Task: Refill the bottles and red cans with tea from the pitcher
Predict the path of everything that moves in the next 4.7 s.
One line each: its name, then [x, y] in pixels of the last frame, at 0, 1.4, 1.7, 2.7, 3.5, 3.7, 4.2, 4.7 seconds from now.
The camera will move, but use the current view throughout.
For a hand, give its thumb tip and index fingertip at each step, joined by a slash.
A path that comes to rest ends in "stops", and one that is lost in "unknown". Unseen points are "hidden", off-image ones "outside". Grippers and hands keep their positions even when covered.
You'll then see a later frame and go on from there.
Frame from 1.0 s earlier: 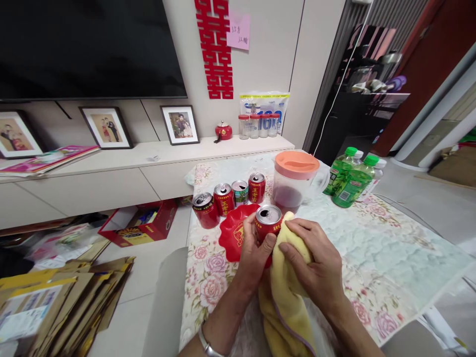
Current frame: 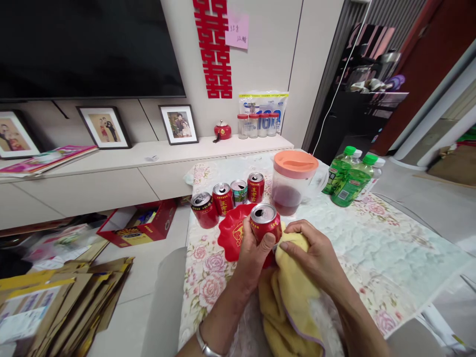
red drink can: [266, 224] hidden [266, 226] [265, 227] [272, 226] [276, 230] [267, 226] [268, 226]
right hand: [283, 240]/[286, 236] [280, 246]/[282, 246] [285, 239]/[288, 238] [282, 249]/[284, 248] [291, 235]/[294, 234] [299, 241]/[302, 235] [286, 241]/[288, 235] [284, 240]/[287, 237]

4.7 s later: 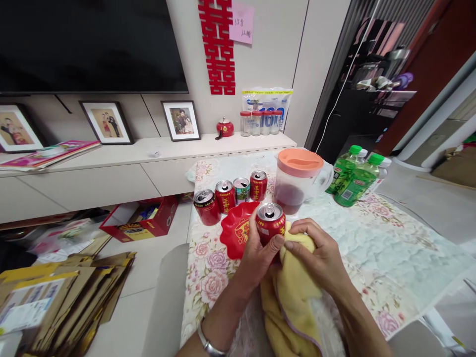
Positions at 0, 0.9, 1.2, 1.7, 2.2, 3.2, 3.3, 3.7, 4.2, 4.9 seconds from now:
yellow towel: [291, 290] [290, 301] [291, 297] [292, 288] [290, 299] [290, 289] [290, 289] [289, 300] [291, 297] [290, 301]
left hand: [280, 232]/[261, 208] [267, 226]/[260, 208] [272, 228]/[264, 211] [289, 240]/[274, 215] [274, 230]/[267, 210] [286, 234]/[272, 212] [280, 230]/[270, 210] [266, 223]/[260, 206] [271, 228]/[264, 211] [275, 229]/[267, 209]
right hand: [287, 239]/[290, 236] [282, 254]/[279, 255] [285, 247]/[284, 246] [304, 239]/[306, 235] [288, 251]/[284, 253] [295, 240]/[294, 229] [296, 241]/[292, 229] [285, 250]/[277, 247] [289, 243]/[288, 243] [291, 248]/[283, 241]

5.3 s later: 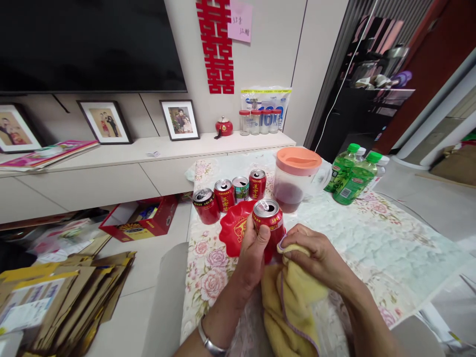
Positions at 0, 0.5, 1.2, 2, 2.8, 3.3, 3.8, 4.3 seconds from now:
red drink can: [269, 220] [278, 228] [276, 226] [280, 229] [276, 226] [274, 224] [264, 221] [274, 225]
yellow towel: [291, 297] [294, 287] [289, 294] [290, 290] [290, 287] [287, 290] [290, 290] [291, 287]
left hand: [264, 223]/[261, 206] [285, 235]/[272, 213] [287, 237]/[271, 215] [290, 242]/[274, 213] unknown
right hand: [286, 250]/[279, 251] [302, 236]/[300, 231] [300, 240]/[288, 233] [303, 235]/[296, 216] [301, 236]/[295, 218] [295, 241]/[285, 227] [289, 236]/[281, 226] [295, 233]/[288, 225]

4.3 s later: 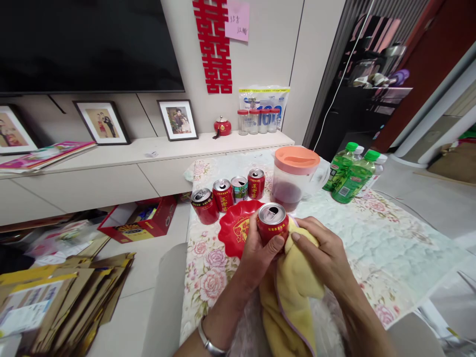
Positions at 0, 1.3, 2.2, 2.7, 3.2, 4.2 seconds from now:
right hand: [293, 232]/[287, 225] [295, 234]/[287, 222] [287, 239]/[283, 245] [295, 236]/[287, 221] [290, 235]/[281, 229] [294, 239]/[286, 222]

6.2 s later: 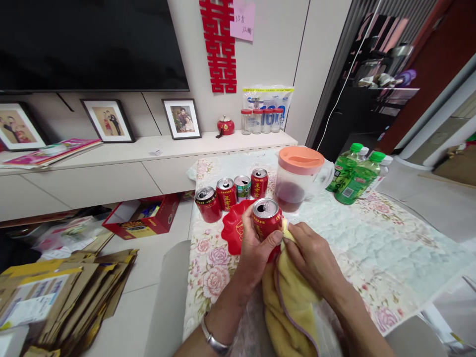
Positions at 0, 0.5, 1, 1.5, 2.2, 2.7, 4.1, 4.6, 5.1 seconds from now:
red drink can: [267, 220] [273, 223] [273, 223] [284, 232] [280, 229] [272, 225] [260, 221] stops
yellow towel: [289, 293] [287, 288] [289, 294] [296, 294] [295, 297] [300, 286] [287, 297] [289, 294] [288, 301]
left hand: [282, 230]/[256, 203] [290, 235]/[264, 205] [289, 236]/[263, 206] [298, 245]/[279, 212] [294, 240]/[273, 210] [287, 234]/[264, 209] [279, 229]/[245, 211] [276, 225]/[245, 210] [279, 230]/[245, 210]
right hand: [289, 238]/[285, 238] [297, 237]/[289, 220] [300, 245]/[283, 237] [317, 235]/[298, 222] [310, 235]/[297, 227] [306, 243]/[296, 231] [276, 256]/[266, 240] [277, 241]/[268, 234] [275, 248]/[267, 245]

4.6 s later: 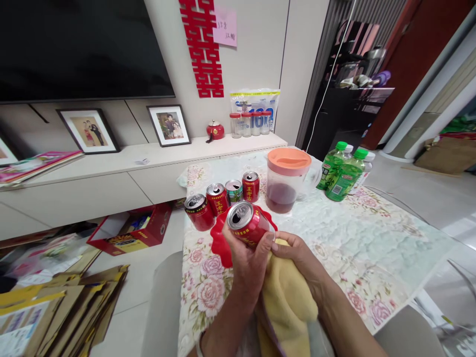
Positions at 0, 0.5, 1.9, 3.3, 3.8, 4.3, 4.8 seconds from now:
red drink can: [248, 224] [250, 226] [293, 231] hidden [370, 190] stops
yellow towel: [286, 297] [285, 305] [301, 264] stops
left hand: [267, 229]/[237, 216] [270, 234]/[235, 215] [303, 258]/[271, 222] unknown
right hand: [269, 245]/[261, 238] [268, 253]/[260, 250] [285, 245]/[292, 211] unknown

